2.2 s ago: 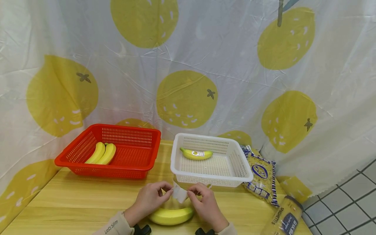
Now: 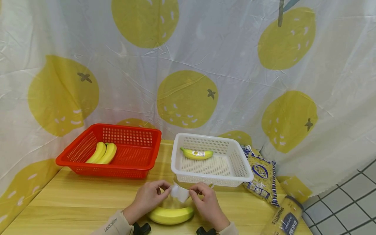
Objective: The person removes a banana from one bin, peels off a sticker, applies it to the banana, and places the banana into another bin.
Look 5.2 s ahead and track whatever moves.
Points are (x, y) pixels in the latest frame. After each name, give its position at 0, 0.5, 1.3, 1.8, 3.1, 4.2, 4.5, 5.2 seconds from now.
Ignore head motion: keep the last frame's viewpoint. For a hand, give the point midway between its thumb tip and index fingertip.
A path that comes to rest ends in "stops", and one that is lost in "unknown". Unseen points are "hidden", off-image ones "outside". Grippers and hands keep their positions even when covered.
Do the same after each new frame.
banana label sticker: (175, 191) (174, 191) (174, 190) (174, 190) (172, 189) (170, 188) (170, 187) (167, 185)
left hand: (167, 191) (166, 191) (165, 190) (164, 190) (163, 189) (161, 188) stops

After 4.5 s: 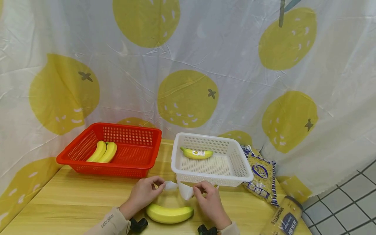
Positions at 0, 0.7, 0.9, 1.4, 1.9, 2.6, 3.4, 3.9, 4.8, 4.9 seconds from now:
banana label sticker: (170, 186) (167, 185) (167, 183) (173, 196) (176, 202) (172, 208) stops
left hand: (161, 186) (159, 185) (159, 186) (163, 199) (166, 205) (164, 207) (161, 214) (163, 213) stops
right hand: (189, 190) (189, 190) (188, 190) (185, 191) (177, 198) (174, 205) (170, 212) (168, 209) (170, 213) (170, 214)

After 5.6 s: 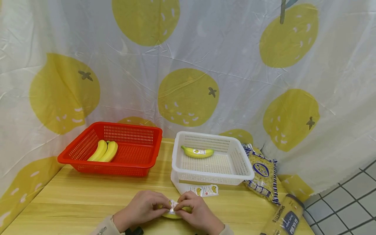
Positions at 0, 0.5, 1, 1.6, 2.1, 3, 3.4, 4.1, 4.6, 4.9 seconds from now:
yellow banana with green stem: (170, 211) (170, 212) (170, 211) (170, 211) (170, 211) (170, 212) (171, 212) (189, 221) (191, 219) (194, 214)
banana label sticker: (172, 207) (172, 207) (172, 207) (173, 207) (172, 207) (172, 208) (173, 209) (193, 221) (196, 220) (199, 214)
left hand: (166, 212) (166, 211) (166, 209) (168, 209) (168, 210) (166, 211) (164, 211) (169, 171) (172, 168) (172, 168)
right hand: (171, 213) (171, 213) (171, 211) (171, 211) (169, 211) (171, 213) (175, 214) (195, 225) (198, 224) (201, 218)

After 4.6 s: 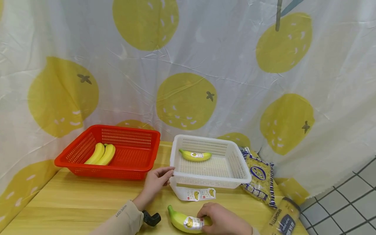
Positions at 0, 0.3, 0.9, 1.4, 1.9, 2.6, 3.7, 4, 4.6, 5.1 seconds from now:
yellow banana with green stem: (189, 223) (192, 217) (202, 169) (196, 160) (193, 166) (194, 162) (197, 161) stops
banana label sticker: (193, 223) (196, 217) (207, 170) (196, 158) (193, 165) (195, 161) stops
yellow banana with green stem: (107, 155) (107, 155) (107, 155) (107, 155) (107, 155) (107, 155) (107, 155) (107, 155) (112, 154) (117, 155)
left hand: (170, 171) (170, 171) (170, 172) (170, 172) (170, 173) (170, 173) (153, 151) (120, 133) (105, 151) unknown
right hand: (196, 227) (198, 221) (207, 177) (203, 160) (198, 166) (197, 164) (164, 159) (146, 171) stops

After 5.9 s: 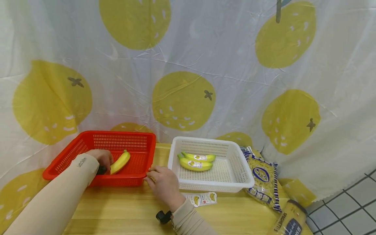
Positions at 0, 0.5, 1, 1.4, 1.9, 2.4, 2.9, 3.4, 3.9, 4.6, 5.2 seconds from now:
yellow banana with green stem: (120, 163) (122, 163) (125, 163) (124, 161) (124, 160) (126, 159) (120, 155) (124, 159) (157, 190) (165, 230) (163, 234)
left hand: (105, 171) (107, 170) (110, 167) (110, 165) (111, 164) (112, 162) (108, 159) (112, 163) (137, 196) (145, 231) (144, 234)
right hand: (141, 177) (140, 177) (139, 177) (138, 177) (138, 178) (136, 180) (138, 178) (157, 184) (185, 188) (185, 217) (184, 205)

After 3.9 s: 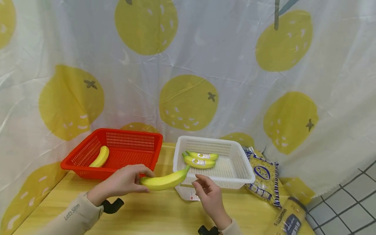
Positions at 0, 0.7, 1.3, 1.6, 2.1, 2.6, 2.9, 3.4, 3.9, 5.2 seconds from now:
white sticker backing strip: (192, 195) (192, 195) (192, 195) (190, 192) (188, 198) (178, 197) (177, 193) (172, 193) (171, 186) (177, 194)
yellow banana with green stem: (164, 181) (171, 219) (170, 222) stops
left hand: (146, 187) (153, 219) (152, 222) (153, 219) (162, 205) (174, 193) (172, 198) (165, 192) (164, 186) (173, 201)
right hand: (190, 181) (190, 209) (188, 198) (188, 191) (187, 193) (176, 197) (174, 198) (180, 194) (180, 195) (173, 199)

